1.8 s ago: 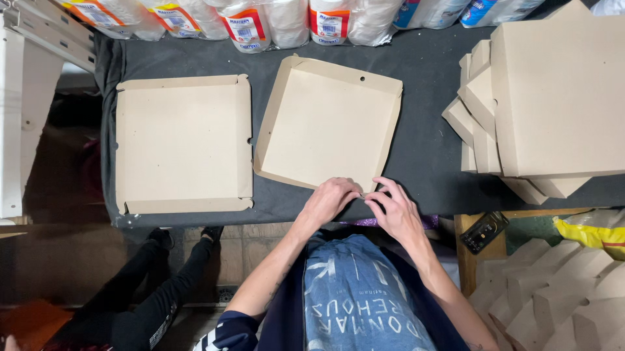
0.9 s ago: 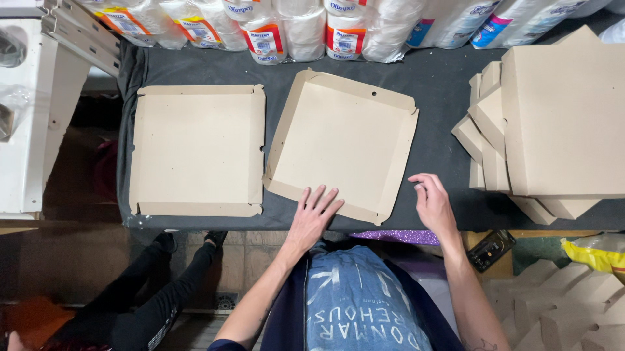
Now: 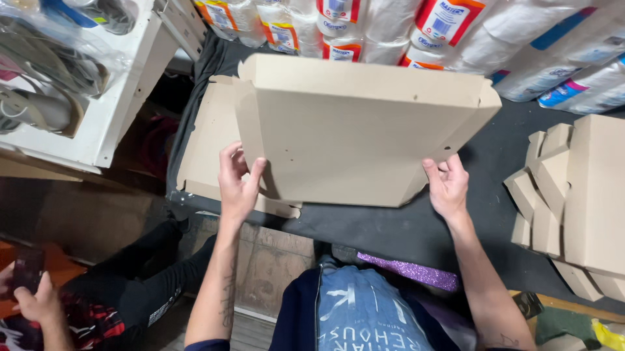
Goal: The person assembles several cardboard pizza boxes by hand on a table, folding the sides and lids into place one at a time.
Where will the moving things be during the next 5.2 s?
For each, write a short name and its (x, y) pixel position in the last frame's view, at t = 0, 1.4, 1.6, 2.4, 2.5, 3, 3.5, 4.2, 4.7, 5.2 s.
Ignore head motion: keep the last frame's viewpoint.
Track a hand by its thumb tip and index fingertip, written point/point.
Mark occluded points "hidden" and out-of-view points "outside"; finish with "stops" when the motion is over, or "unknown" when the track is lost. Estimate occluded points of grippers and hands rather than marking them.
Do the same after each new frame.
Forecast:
brown cardboard pizza box tray with round hole: (356, 132) (255, 142) (258, 141) stops
brown cardboard pizza box tray: (603, 195) (603, 195) (603, 195) (603, 195) (603, 195) outside outside (411, 211) (407, 176) (406, 175)
left hand: (262, 159)/(244, 142) (200, 156)/(184, 153) (204, 153)/(204, 129) (324, 175)/(311, 148) (369, 197)/(367, 169) (598, 227)/(571, 196) (572, 193)/(554, 180) (343, 191)/(346, 191) (338, 167)/(342, 154) (421, 241)/(416, 226)
right hand: (433, 165)/(436, 165) (287, 194)/(313, 163) (290, 196)/(300, 151) (361, 195)/(360, 180) (416, 203)/(413, 193) outside outside (474, 229)/(467, 224) (464, 222)/(466, 201) (440, 248)/(442, 244)

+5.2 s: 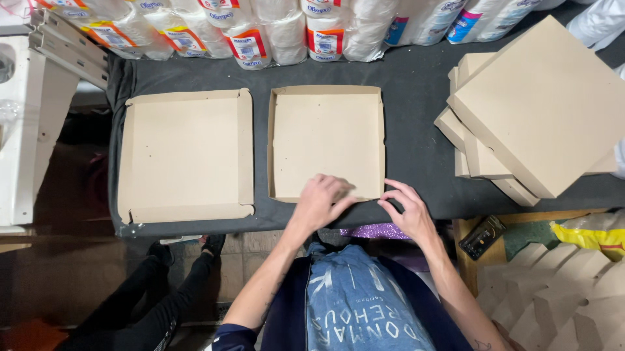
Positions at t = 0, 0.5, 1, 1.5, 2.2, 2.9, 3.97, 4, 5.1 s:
brown cardboard pizza box tray: (326, 144) (328, 144) (336, 147) (332, 141) (331, 141) (334, 144) (335, 135) (335, 135) (340, 132)
left hand: (360, 201)/(354, 189) (368, 194)/(361, 198) (361, 213)/(354, 208) (318, 213)/(305, 199) (363, 201)/(357, 203) (365, 204)/(355, 206) (363, 198)/(357, 199) (363, 198)/(358, 199) (321, 203)/(309, 192)
right hand: (381, 203)/(382, 199) (381, 198)/(381, 196) (402, 197)/(402, 196) (369, 201)/(375, 197) (370, 206)/(372, 205) (392, 210)/(393, 207) (375, 205)/(375, 202) (376, 205)/(377, 202) (364, 211)/(361, 204)

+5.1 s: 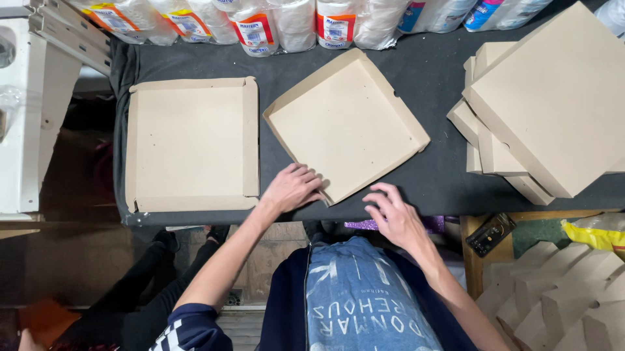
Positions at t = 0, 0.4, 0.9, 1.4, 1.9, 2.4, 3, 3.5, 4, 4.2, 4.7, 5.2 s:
brown cardboard pizza box tray: (347, 126) (335, 130) (336, 130) (341, 142) (339, 140) (365, 179) (211, 132) (196, 152) (198, 151) (202, 148) (201, 149) (195, 149)
left hand: (326, 198)/(314, 186) (364, 193)/(358, 196) (364, 197)/(357, 199) (337, 223)/(337, 199) (329, 203)/(345, 193) (251, 203)/(243, 192) (138, 198)/(121, 189) (138, 197)/(123, 198) (134, 169)/(119, 166) (142, 152)/(125, 151) (144, 153)/(125, 151) (212, 156)/(197, 138)
right hand: (369, 208)/(367, 201) (379, 203)/(378, 200) (375, 201)/(375, 200) (401, 207)/(395, 208) (421, 175)/(422, 155) (412, 160)/(405, 172) (261, 152)/(280, 118) (229, 166)/(252, 139) (233, 167)/(257, 150) (236, 162)/(257, 147) (236, 170)/(255, 149) (244, 169)/(247, 156)

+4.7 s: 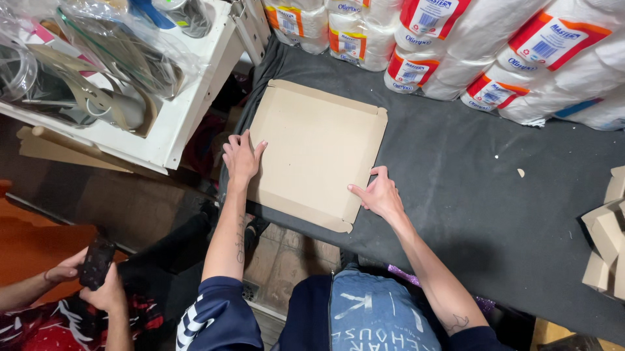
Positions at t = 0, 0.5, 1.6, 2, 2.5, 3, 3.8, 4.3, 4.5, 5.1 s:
brown cardboard pizza box tray: hidden hidden outside outside outside (592, 252) (529, 232) (524, 227) (521, 227) (528, 228)
left hand: (266, 142)/(247, 133) (336, 170)/(326, 148) outside outside (558, 227)/(545, 221) (414, 206)/(422, 196) (468, 263)/(465, 244) (485, 280)/(469, 277) (482, 279)/(468, 278) (487, 281)/(471, 278)
right hand: (352, 190)/(372, 176) (360, 192)/(363, 180) outside outside outside (595, 271)/(577, 263) (509, 282)/(513, 267) (492, 289)/(490, 286) (494, 294)/(491, 291) (509, 299)/(509, 296)

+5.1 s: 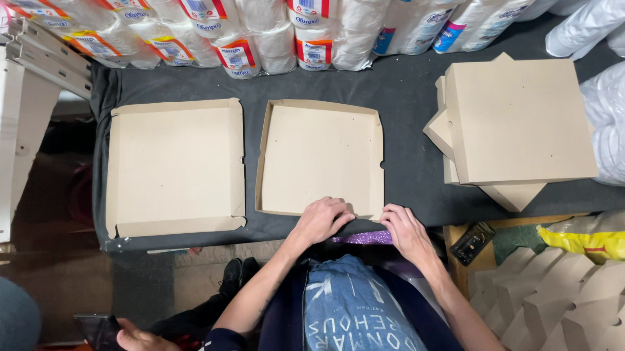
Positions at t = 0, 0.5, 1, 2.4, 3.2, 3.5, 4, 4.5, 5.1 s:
brown cardboard pizza box tray: (320, 159) (334, 160) (323, 149) (327, 145) (322, 152) (331, 152) (321, 142) (315, 142) (317, 152)
left hand: (354, 216)/(345, 219) (286, 224)/(288, 207) (347, 209)/(336, 211) (330, 216)/(318, 209) (339, 221)/(338, 219) (272, 219)/(278, 202) (301, 211)/(294, 204) (342, 209)/(339, 210) (337, 240)/(342, 217)
right hand: (383, 222)/(383, 220) (410, 189)/(410, 188) (360, 219)/(359, 215) (341, 227)/(342, 219) (380, 218)/(378, 215) (406, 198)/(405, 197) (337, 229)/(337, 225) (354, 215)/(355, 212) (369, 223)/(368, 221)

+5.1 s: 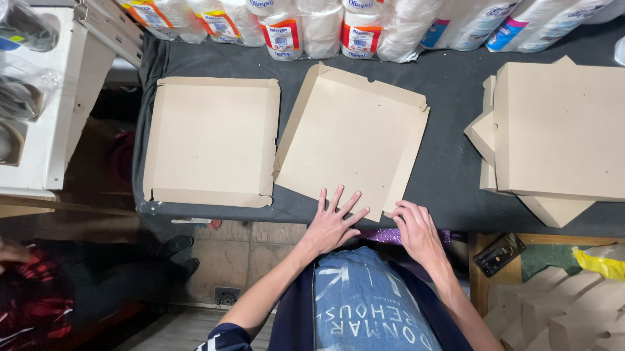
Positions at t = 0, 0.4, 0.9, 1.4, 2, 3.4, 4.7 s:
brown cardboard pizza box tray: (352, 141) (350, 147) (350, 170) (341, 191) (217, 99) (199, 144) (208, 143)
left hand: (361, 232)/(369, 210) (329, 202)/(340, 194) (299, 202)/(306, 197) (261, 201)/(255, 195) (148, 170)/(136, 163) (147, 180)/(135, 177) (160, 141)/(145, 138)
right hand: (395, 219)/(394, 216) (380, 236)/(380, 234) (453, 170)/(446, 147) (397, 185)/(391, 171) (286, 140)/(295, 120) (245, 180)/(267, 144) (255, 158)/(273, 146)

